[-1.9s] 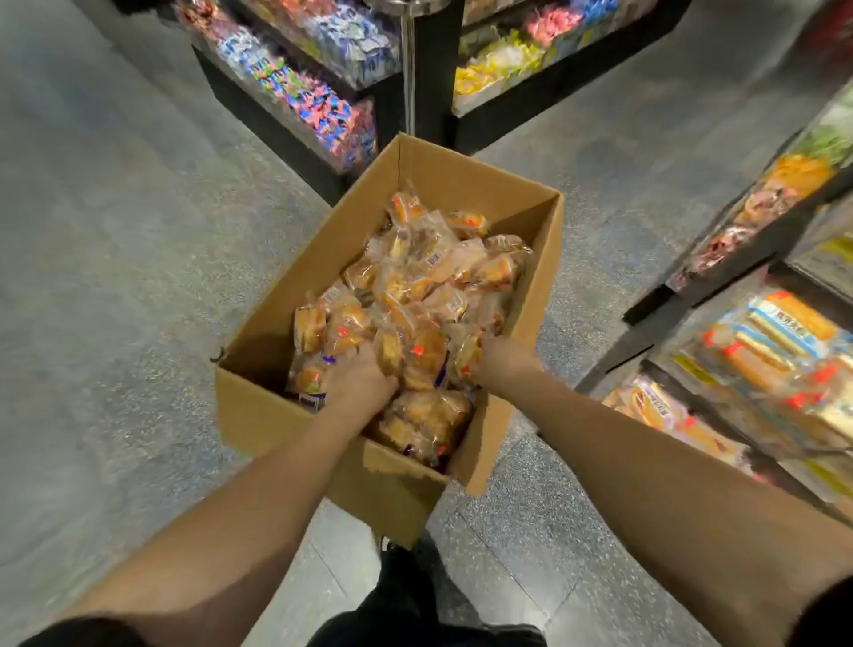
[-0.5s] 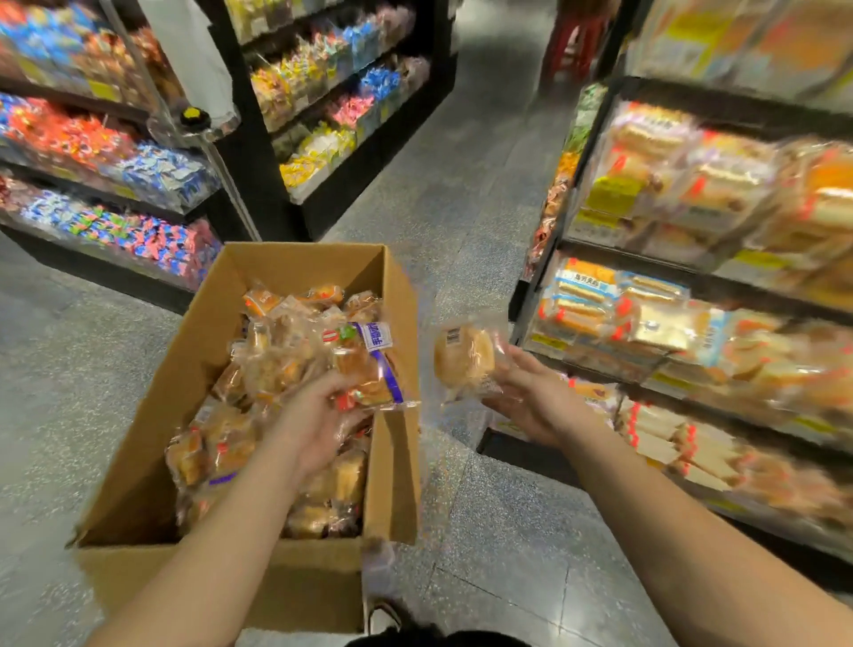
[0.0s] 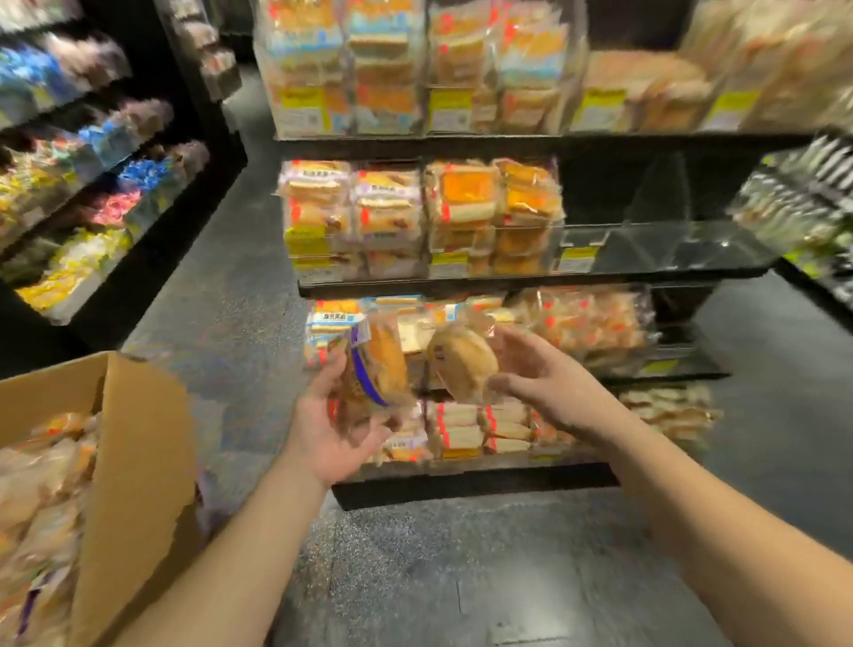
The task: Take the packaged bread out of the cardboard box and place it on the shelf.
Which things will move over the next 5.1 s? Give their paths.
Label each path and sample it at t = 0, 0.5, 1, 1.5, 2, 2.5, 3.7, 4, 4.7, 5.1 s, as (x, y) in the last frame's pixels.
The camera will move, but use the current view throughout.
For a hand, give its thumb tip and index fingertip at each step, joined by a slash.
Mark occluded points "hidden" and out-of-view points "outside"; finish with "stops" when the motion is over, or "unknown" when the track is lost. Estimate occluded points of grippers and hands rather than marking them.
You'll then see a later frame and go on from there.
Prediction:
packaged bread with blue stripe: (373, 367) (553, 298) (614, 149) (662, 64) outside (605, 19) (597, 15) (594, 15) (588, 16) (583, 17)
packaged bread with blue stripe: (462, 360) (601, 327) (647, 158) (696, 74) (705, 5) (676, 12) (634, 29) (633, 29) (628, 24) (629, 23)
left hand: (358, 349)/(382, 361) (540, 284)/(550, 298) (608, 138)/(612, 144) (666, 56)/(666, 60) outside (611, 26)/outside (598, 36)/(592, 26) (602, 42)/(591, 25) (614, 45)/(620, 18) (611, 41)/(612, 16)
right hand: (489, 381)/(486, 327) (622, 323)/(590, 283) (666, 138)/(628, 169) (707, 59)/(690, 71) outside (676, 0)/(677, 7) (637, 22)/(630, 15) (640, 37)/outside outside (643, 16)/(646, 17)

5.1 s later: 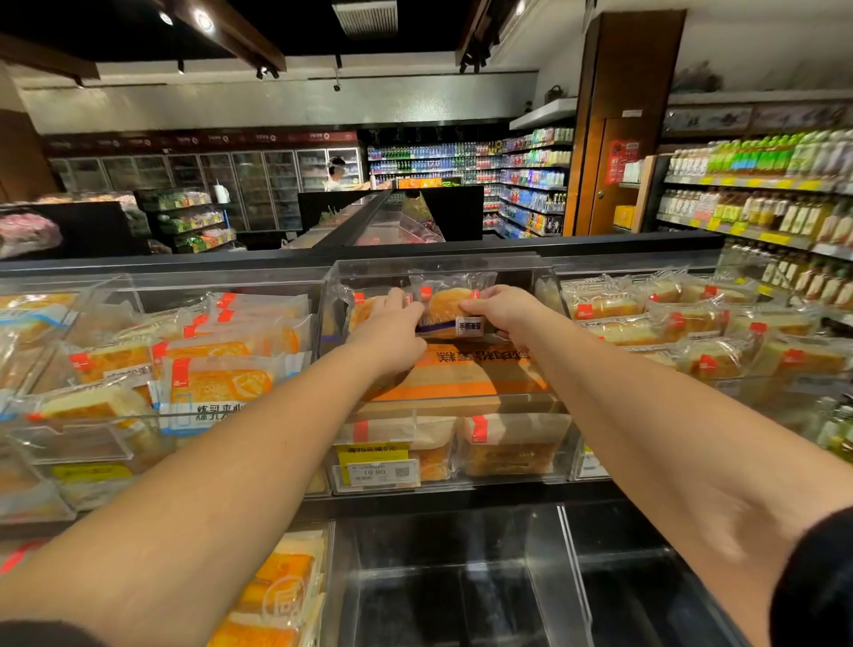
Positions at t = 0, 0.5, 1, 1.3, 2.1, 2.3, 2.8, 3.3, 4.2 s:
left hand: (416, 338)/(421, 301) (398, 350)/(391, 308) (405, 340)/(398, 315) (376, 350)/(382, 337) unknown
right hand: (461, 303)/(479, 295) (449, 306)/(468, 304) (456, 311)/(511, 293) (444, 314)/(470, 299) outside unknown

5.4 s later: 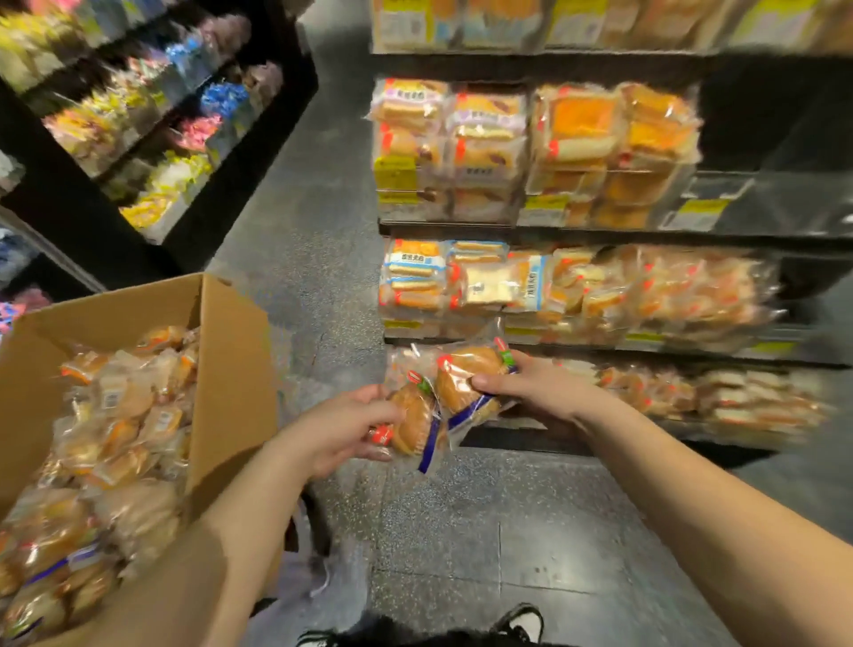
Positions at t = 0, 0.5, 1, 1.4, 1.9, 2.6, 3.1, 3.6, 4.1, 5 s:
packaged bread with blue stripe: (413, 420) (679, 335) (809, 111) outside outside outside outside outside outside outside
packaged bread with blue stripe: (469, 378) (760, 314) outside outside outside outside outside outside outside outside
left hand: (404, 421)/(410, 401) (722, 323)/(666, 314) (825, 99)/(806, 94) outside outside outside outside outside outside outside
right hand: (464, 381)/(467, 366) (786, 312)/(765, 314) outside outside outside outside outside outside outside outside

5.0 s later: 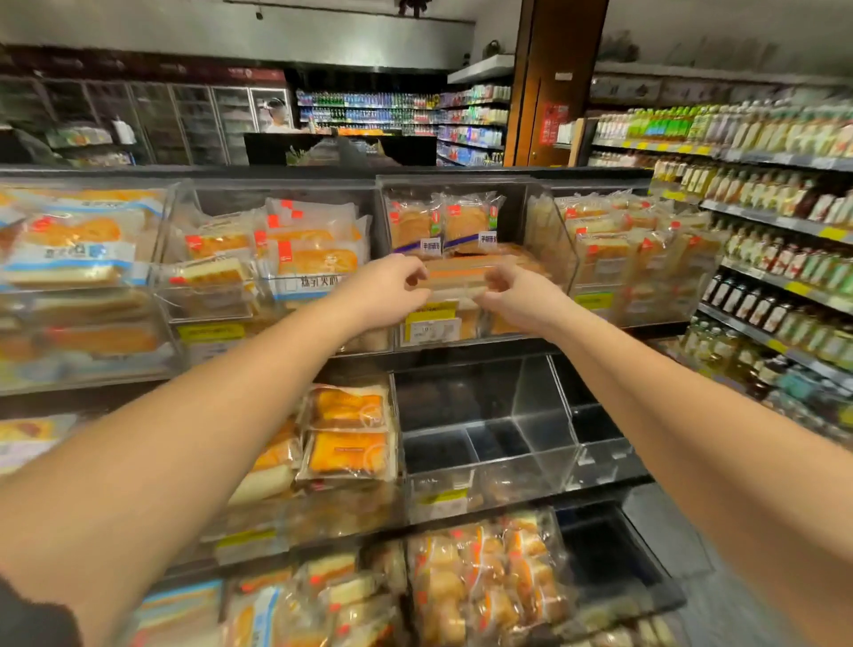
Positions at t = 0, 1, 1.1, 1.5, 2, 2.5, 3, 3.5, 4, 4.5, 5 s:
left hand: (431, 286)/(429, 271) outside outside unknown
right hand: (472, 292)/(485, 271) outside outside unknown

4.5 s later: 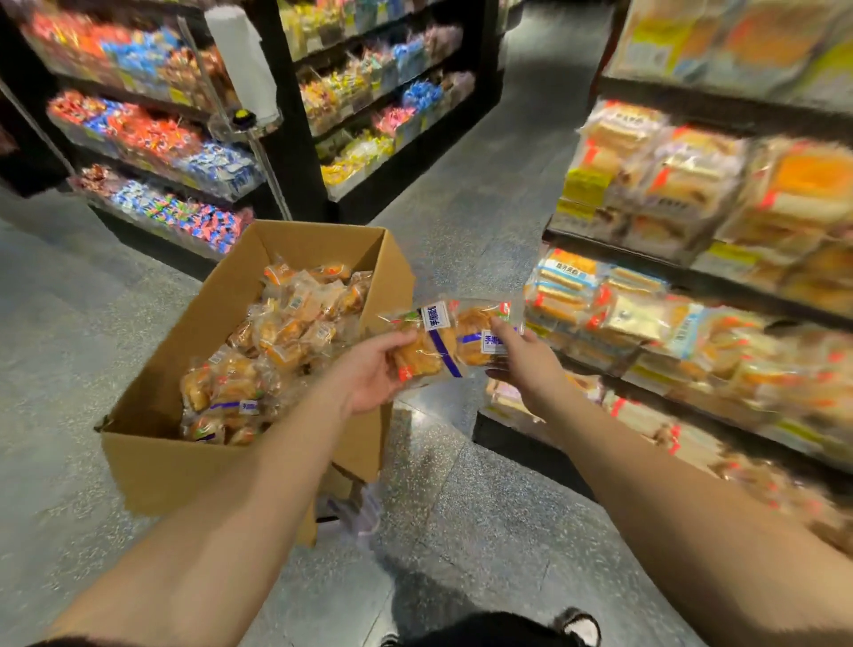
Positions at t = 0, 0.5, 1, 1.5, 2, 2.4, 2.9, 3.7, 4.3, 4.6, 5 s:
packaged bread with blue stripe: (424, 344) (792, 351) outside outside outside outside outside outside outside outside outside
packaged bread with blue stripe: (478, 334) outside outside outside outside outside outside outside outside outside outside
left hand: (419, 339)/(425, 336) (806, 343)/(790, 326) outside outside outside outside outside outside outside outside outside
right hand: (491, 319)/(487, 338) outside outside outside outside outside outside outside outside outside outside

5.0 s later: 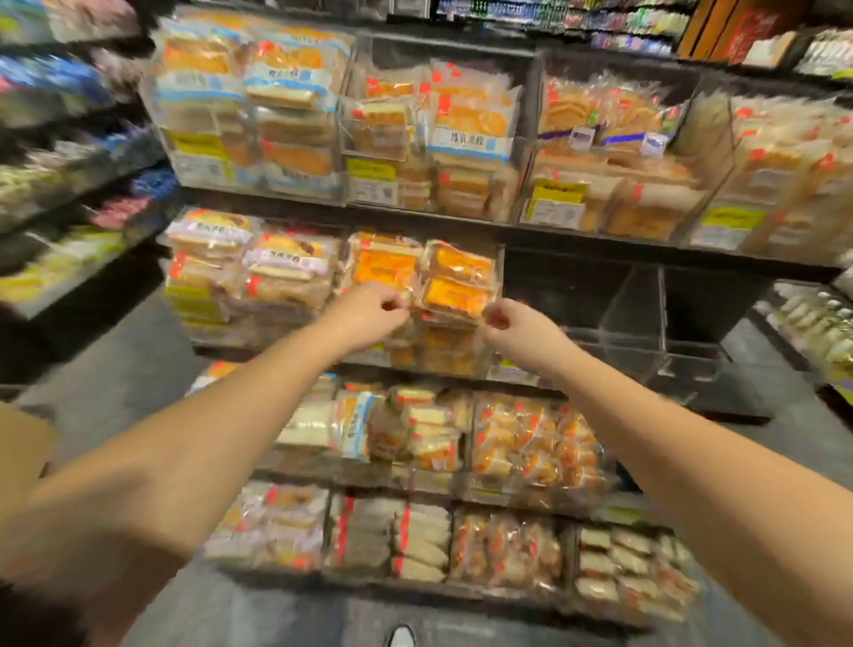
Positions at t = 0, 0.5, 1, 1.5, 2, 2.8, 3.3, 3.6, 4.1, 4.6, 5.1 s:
packaged bread with blue stripe: hidden hidden hidden outside outside outside outside outside outside (432, 529) (603, 332)
packaged bread with blue stripe: hidden outside outside outside outside outside outside outside outside (571, 598) (739, 394)
left hand: (405, 312)/(404, 318) outside outside outside outside outside outside outside outside (448, 519)/(421, 489) (627, 336)/(610, 300)
right hand: (476, 329)/(480, 312) (268, 645)/(277, 597) outside outside outside outside outside outside outside/(36, 592) (556, 618)/(575, 555) (738, 422)/(758, 381)

